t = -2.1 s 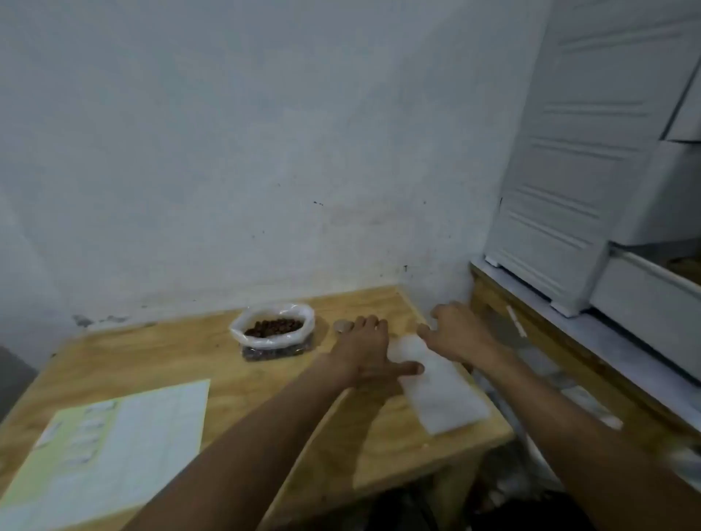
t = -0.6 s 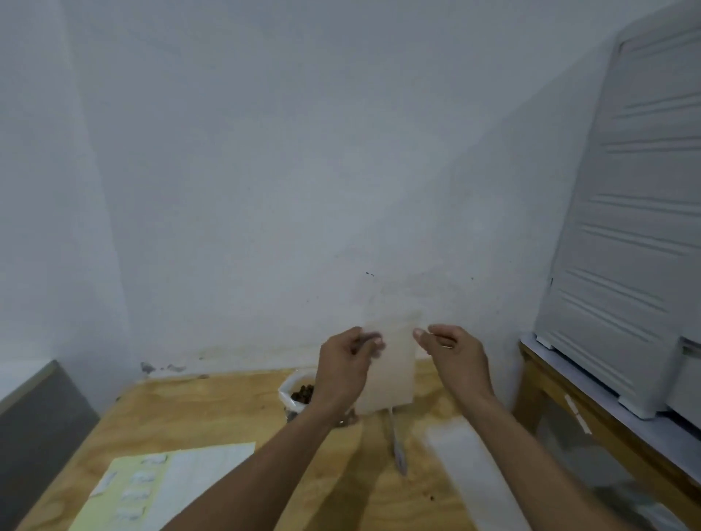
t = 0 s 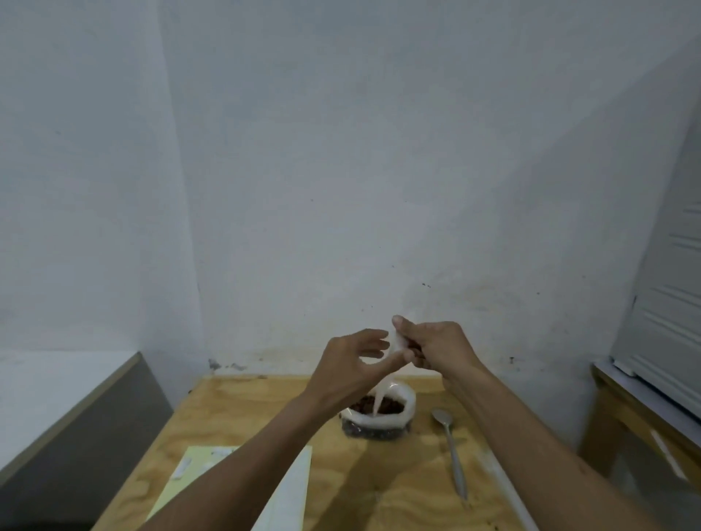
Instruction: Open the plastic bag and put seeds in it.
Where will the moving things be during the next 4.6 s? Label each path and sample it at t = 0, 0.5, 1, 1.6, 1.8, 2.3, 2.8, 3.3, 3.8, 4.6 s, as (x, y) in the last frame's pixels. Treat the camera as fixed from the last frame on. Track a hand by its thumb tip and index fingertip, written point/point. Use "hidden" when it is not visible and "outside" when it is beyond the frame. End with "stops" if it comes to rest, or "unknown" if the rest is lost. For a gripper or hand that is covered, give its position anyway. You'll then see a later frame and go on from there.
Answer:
translucent plastic zip bag: (389, 370) (429, 379) (429, 390) (389, 370) (386, 374) (372, 380) (366, 389) (366, 389) (334, 386) (322, 405)
metal spoon: (452, 451) (452, 451) (452, 451) (452, 451) (452, 451) (452, 451) (452, 451) (460, 436) (409, 380) (397, 401)
left hand: (410, 356)/(394, 335) (390, 345)/(394, 370) (375, 347)/(376, 376) (399, 408)/(379, 313) (386, 398)/(380, 338) (401, 397)/(381, 336) (389, 397)/(363, 344) (386, 399)/(362, 350) (358, 394)/(332, 346) (343, 418)/(322, 369)
right hand: (393, 317)/(406, 345) (398, 339)/(406, 350) (389, 347)/(397, 357) (408, 357)/(395, 366) (409, 359)/(396, 364) (373, 374)/(373, 368) (418, 367)/(415, 371) (444, 412)/(460, 429) (428, 370)/(430, 382) (424, 395)/(416, 408)

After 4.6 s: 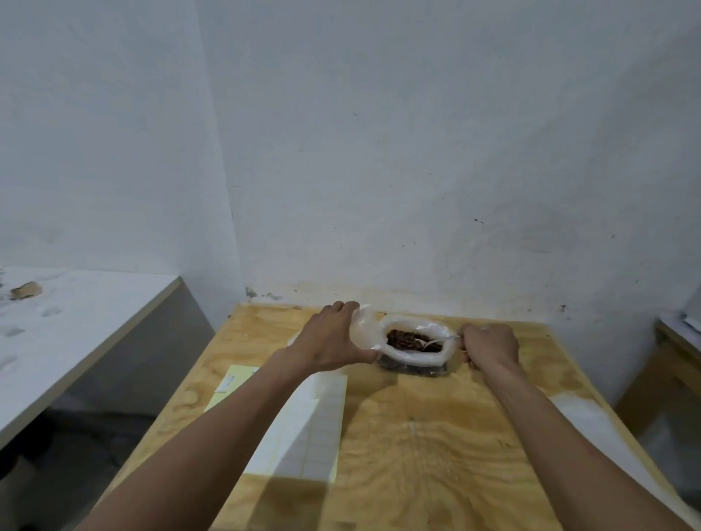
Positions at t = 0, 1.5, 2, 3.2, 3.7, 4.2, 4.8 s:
translucent plastic zip bag: (359, 337) (362, 330) (353, 324) (354, 319) (338, 325) (339, 325) (354, 330)
metal spoon: (444, 339) (443, 328) (429, 303) (438, 329) (433, 311) (400, 282) (441, 327)
left hand: (380, 351)/(359, 303) (384, 344)/(363, 295) (375, 336)/(352, 292) (375, 331)/(353, 287) (365, 328)/(343, 290) (367, 331)/(343, 293) (374, 348)/(355, 301)
right hand: (467, 335)/(458, 347) (453, 326)/(447, 340) (453, 296)/(448, 308) (451, 317)/(455, 340) (458, 308)/(455, 318) (415, 266)/(417, 292) (454, 315)/(456, 337)

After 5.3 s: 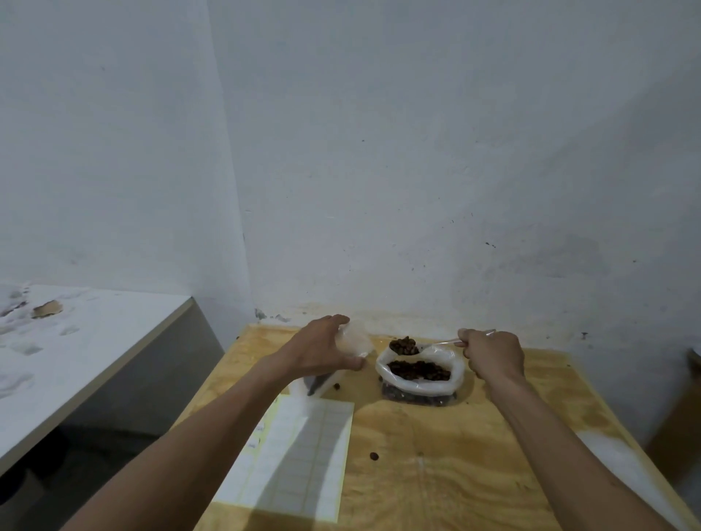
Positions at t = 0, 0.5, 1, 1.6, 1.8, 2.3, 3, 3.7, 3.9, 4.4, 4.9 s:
translucent plastic zip bag: (342, 350) (339, 351) (338, 358) (361, 343) (367, 336) (390, 329) (384, 369) (366, 359) (359, 341) (300, 349) (290, 353)
metal spoon: (440, 343) (403, 321) (452, 337) (438, 367) (434, 373) stops
left hand: (367, 360)/(347, 316) (364, 360)/(343, 327) (374, 349)/(349, 311) (376, 309)/(370, 324) (358, 288)/(384, 296) (356, 284)/(359, 287) (376, 302)/(379, 310) (354, 294)/(356, 305) (337, 290)/(336, 302) (295, 346)/(276, 343) (277, 358)/(277, 353)
right hand: (462, 334)/(460, 348) (424, 304)/(421, 330) (471, 317)/(474, 346) (446, 339)/(474, 383) (407, 326)/(428, 361) (392, 333)/(411, 336) (385, 311)/(388, 315) (385, 306)/(401, 318) (371, 312)/(381, 329) (304, 354)/(321, 355) (291, 366)/(301, 346)

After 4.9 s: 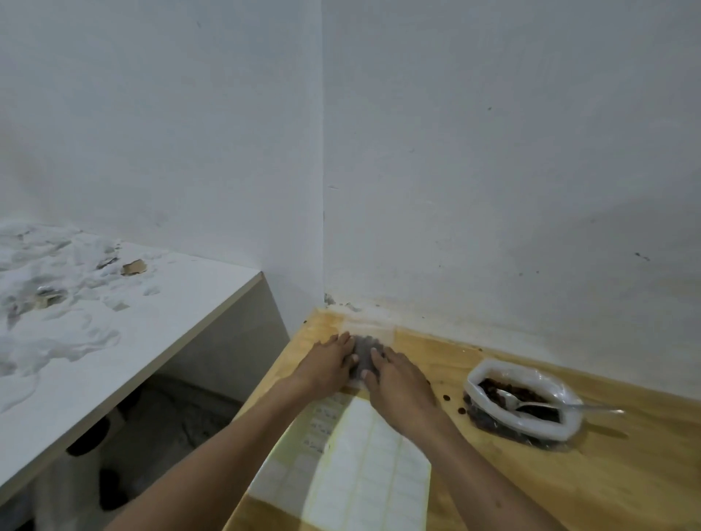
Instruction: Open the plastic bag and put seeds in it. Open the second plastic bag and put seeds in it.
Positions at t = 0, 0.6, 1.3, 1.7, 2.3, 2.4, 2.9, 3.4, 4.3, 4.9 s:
translucent plastic zip bag: hidden hidden outside outside outside outside (627, 403) (604, 432) (562, 377) (545, 401)
left hand: (350, 356)/(348, 348) (353, 345)/(350, 336) (682, 472)/(638, 422) outside (697, 441)/(688, 442) (661, 406)/(656, 412) (608, 379)/(598, 366) (549, 366)/(544, 378) (573, 413)/(554, 316) (569, 427)/(545, 349)
right hand: (366, 369)/(376, 346) (370, 358)/(382, 335) outside outside outside outside (639, 353)/(627, 369) (583, 344)/(574, 378) (597, 378)/(630, 395) (547, 395)/(550, 380)

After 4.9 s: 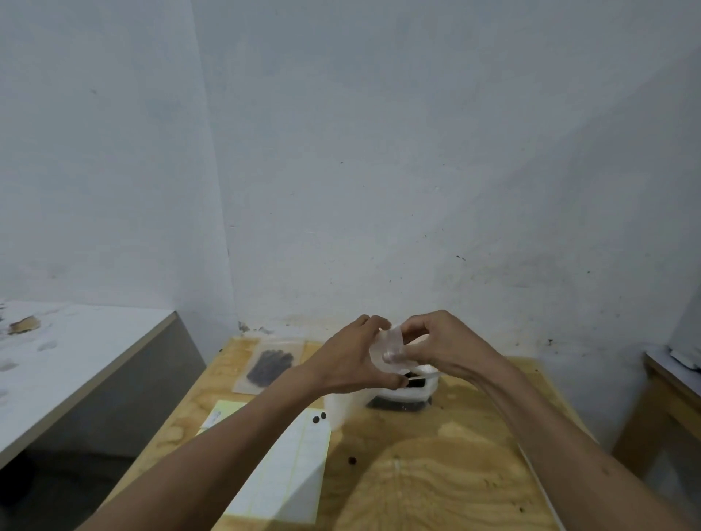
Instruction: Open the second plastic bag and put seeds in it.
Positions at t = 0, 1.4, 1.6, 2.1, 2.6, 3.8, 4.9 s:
translucent plastic zip bag: (380, 359) (345, 369) (347, 366) (338, 365) (337, 382) (331, 370) (342, 366)
metal spoon: (416, 378) (419, 366) (409, 374) (428, 356) (403, 326) (417, 339) (407, 372)
left hand: (406, 378)/(392, 328) (363, 385)/(344, 339) (367, 381)/(345, 338) (367, 372)/(342, 329) (375, 370)/(351, 350) (369, 365)/(348, 329) (366, 372)/(345, 335)
right hand: (385, 356)/(389, 347) (437, 345)/(449, 374) (423, 368)/(426, 382) (452, 348)/(448, 363) (425, 303)/(424, 328) (445, 331)/(439, 345) (425, 368)/(420, 379)

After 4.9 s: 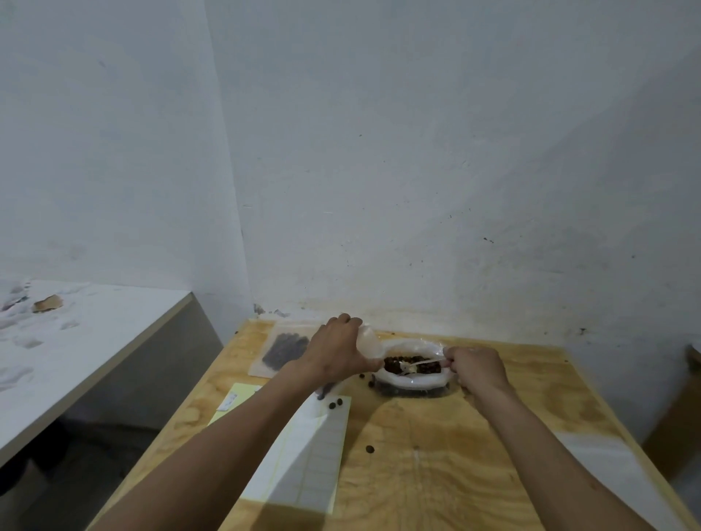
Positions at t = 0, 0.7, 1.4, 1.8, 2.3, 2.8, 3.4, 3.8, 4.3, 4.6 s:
translucent plastic zip bag: (359, 353) (323, 352) (340, 347) (370, 330) (386, 331) (386, 357) (363, 350) (368, 326) (306, 316) (289, 331)
metal spoon: (429, 361) (398, 312) (433, 359) (430, 365) (426, 372) stops
left hand: (384, 359)/(362, 320) (361, 337)/(332, 337) (366, 306)/(348, 315) (349, 270)/(389, 288) (363, 280)/(367, 282) (384, 297)/(388, 306) (349, 291)/(351, 305) (356, 314)/(349, 315) (294, 311)/(291, 318) (280, 320)/(263, 316)
right hand: (447, 356)/(441, 367) (421, 295)/(415, 319) (452, 336)/(455, 368) (378, 344)/(375, 352) (390, 338)/(396, 333) (393, 304)/(397, 310) (394, 300)/(400, 310) (373, 338)/(379, 337) (307, 317)/(320, 325) (297, 326)/(311, 337)

